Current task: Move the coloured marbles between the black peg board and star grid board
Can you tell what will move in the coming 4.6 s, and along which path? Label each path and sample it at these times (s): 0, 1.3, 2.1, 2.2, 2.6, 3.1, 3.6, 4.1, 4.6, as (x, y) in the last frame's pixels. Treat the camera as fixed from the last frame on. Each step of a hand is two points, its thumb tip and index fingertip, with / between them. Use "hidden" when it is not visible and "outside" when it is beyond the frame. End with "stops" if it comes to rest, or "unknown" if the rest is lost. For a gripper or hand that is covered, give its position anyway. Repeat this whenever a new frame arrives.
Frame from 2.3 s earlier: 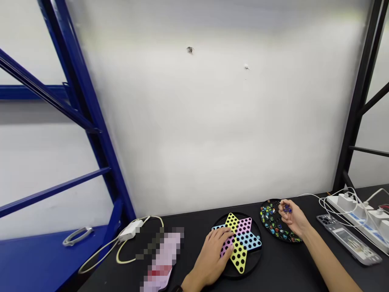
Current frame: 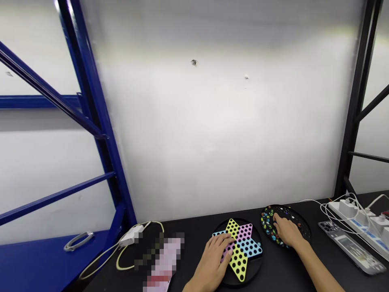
bunch of dark blue marbles: hidden hidden (295, 218) (297, 218) (303, 220) (263, 223) (257, 227) (252, 231) (252, 236)
right hand: (276, 223)/(275, 224) (277, 230)/(280, 232) (301, 206)/(286, 206) (304, 207)/(288, 206) (300, 210)/(294, 206) (255, 214)/(263, 228) (246, 220)/(253, 232) (246, 226)/(251, 236) (246, 234)/(251, 239)

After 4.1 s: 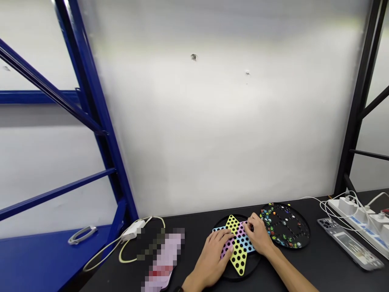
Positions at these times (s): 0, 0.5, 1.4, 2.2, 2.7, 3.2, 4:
right hand: (246, 222)/(251, 232) (245, 230)/(250, 235) (271, 218)/(268, 217) (278, 202)/(275, 205) (264, 212)/(265, 209) (264, 213)/(266, 215) (279, 199)/(278, 205)

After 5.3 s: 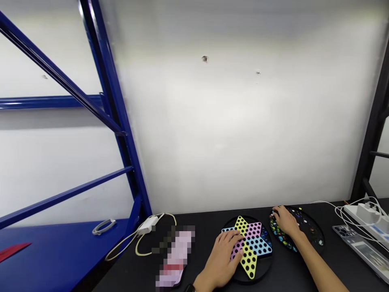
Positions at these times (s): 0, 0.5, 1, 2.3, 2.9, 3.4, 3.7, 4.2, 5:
left hand: (241, 251)/(245, 239) (242, 251)/(245, 239) (243, 250)/(246, 238) (243, 250)/(246, 239) (241, 245)/(246, 238) (243, 248)/(246, 239) (243, 248)/(246, 238) (242, 248)/(245, 237) (263, 260)/(264, 239)
right hand: (275, 213)/(273, 210) (275, 215)/(275, 216) (286, 207)/(288, 214) (284, 217)/(294, 226) (291, 247)/(299, 249) unknown

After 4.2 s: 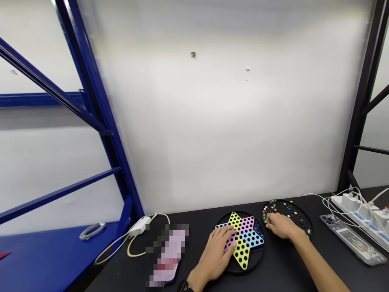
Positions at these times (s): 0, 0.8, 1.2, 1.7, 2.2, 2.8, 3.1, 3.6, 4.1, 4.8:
bunch of light blue marbles: hidden hidden (282, 211) hidden hidden (267, 213) (259, 225) hidden hidden (255, 260)
left hand: (235, 243)/(238, 232) (254, 252)/(256, 233) (265, 249)/(264, 229) (265, 252)/(265, 233) (263, 252)/(263, 236) (244, 229)/(245, 219) (242, 228)/(242, 219) (240, 226)/(243, 220) (240, 228)/(243, 220) (243, 229)/(244, 222)
right hand: (269, 225)/(269, 225) (269, 215)/(273, 219) (273, 206)/(277, 209) (272, 203)/(278, 210) (273, 221)/(272, 222) (263, 202)/(262, 210) (253, 208)/(254, 222) (236, 243)/(247, 260) (239, 250)/(243, 261) (277, 202)/(277, 220)

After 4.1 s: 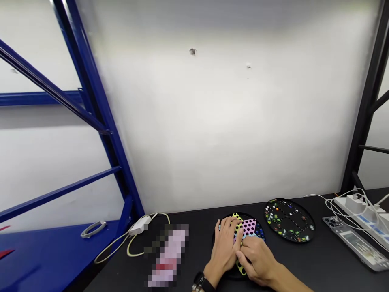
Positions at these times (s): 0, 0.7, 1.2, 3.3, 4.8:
left hand: (240, 229)/(243, 221) (243, 230)/(244, 224) (243, 231)/(244, 224) (242, 232)/(245, 228) (244, 233)/(245, 230)
right hand: (239, 252)/(243, 264) (278, 203)/(278, 222) (278, 202)/(272, 212) unknown

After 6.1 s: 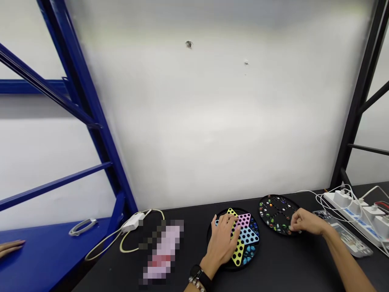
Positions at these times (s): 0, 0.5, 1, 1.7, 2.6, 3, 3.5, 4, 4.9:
bunch of yellow-green marbles: hidden hidden (284, 221) (284, 209) hidden hidden hidden (239, 214) (239, 214)
right hand: (289, 226)/(295, 229) (281, 202)/(287, 213) (276, 224)/(277, 226) (280, 202)/(279, 207) (231, 206)/(235, 211) (234, 214)/(232, 212) (236, 218)/(236, 205) (282, 214)/(282, 214) (297, 208)/(296, 214)

